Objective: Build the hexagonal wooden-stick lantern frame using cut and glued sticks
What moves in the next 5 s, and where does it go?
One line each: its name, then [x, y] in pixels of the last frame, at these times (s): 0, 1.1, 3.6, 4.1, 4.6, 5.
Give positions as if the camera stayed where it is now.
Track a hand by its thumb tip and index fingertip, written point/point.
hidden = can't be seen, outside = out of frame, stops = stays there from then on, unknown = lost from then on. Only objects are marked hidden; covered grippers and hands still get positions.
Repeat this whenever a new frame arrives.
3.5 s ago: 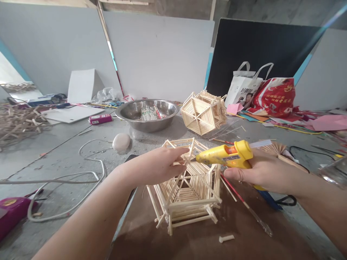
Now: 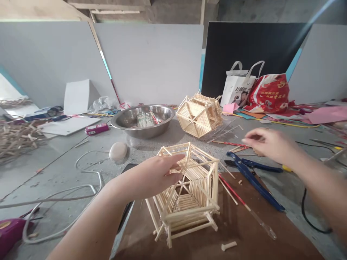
right hand: [245, 143]/[249, 142] [194, 168]/[189, 170] [192, 168]/[191, 171] [192, 168]/[193, 171] [192, 169]/[190, 171] [192, 168]/[187, 170]

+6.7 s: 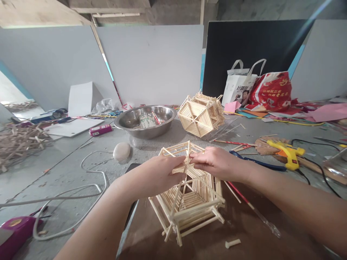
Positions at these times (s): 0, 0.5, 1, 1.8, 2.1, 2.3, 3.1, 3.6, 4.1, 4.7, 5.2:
left hand: [182, 173]/[186, 173] [182, 173]/[186, 174] [182, 173]/[185, 174] [182, 174]/[185, 174] [183, 173]/[183, 175] [182, 174]/[183, 175] [182, 173]/[184, 176] [182, 173]/[183, 176] [183, 174]/[187, 173] [180, 173]/[184, 158] [176, 147]/[177, 141]
right hand: [194, 167]/[189, 169] [195, 167]/[189, 169] [194, 167]/[189, 169] [194, 167]/[189, 169] [194, 167]/[189, 170] [194, 167]/[189, 170] [194, 167]/[189, 169] [194, 167]/[189, 169] [194, 167]/[191, 169] [198, 168]/[192, 166] [208, 142]/[208, 153]

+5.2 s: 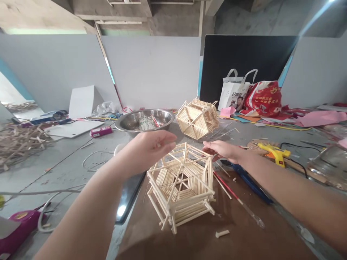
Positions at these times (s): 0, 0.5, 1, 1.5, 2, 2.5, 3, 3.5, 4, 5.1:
hexagonal wooden-stick lantern frame: [182, 184] [182, 188] [180, 221] [178, 214] [186, 205] [186, 204] stops
left hand: [173, 146]/[175, 142] [140, 172]/[143, 173] [124, 235]/[125, 232] [131, 202]/[131, 204] [149, 182]/[149, 186] [181, 202]/[177, 208] [186, 199]/[188, 202] [186, 203]/[189, 197] [187, 203]/[189, 195] [188, 204]/[188, 196]
right hand: [203, 144]/[202, 154] [200, 157]/[206, 162] [213, 191]/[216, 203] [216, 204]/[219, 216] [223, 229]/[225, 237] [194, 182]/[200, 182] [193, 179]/[191, 181] stops

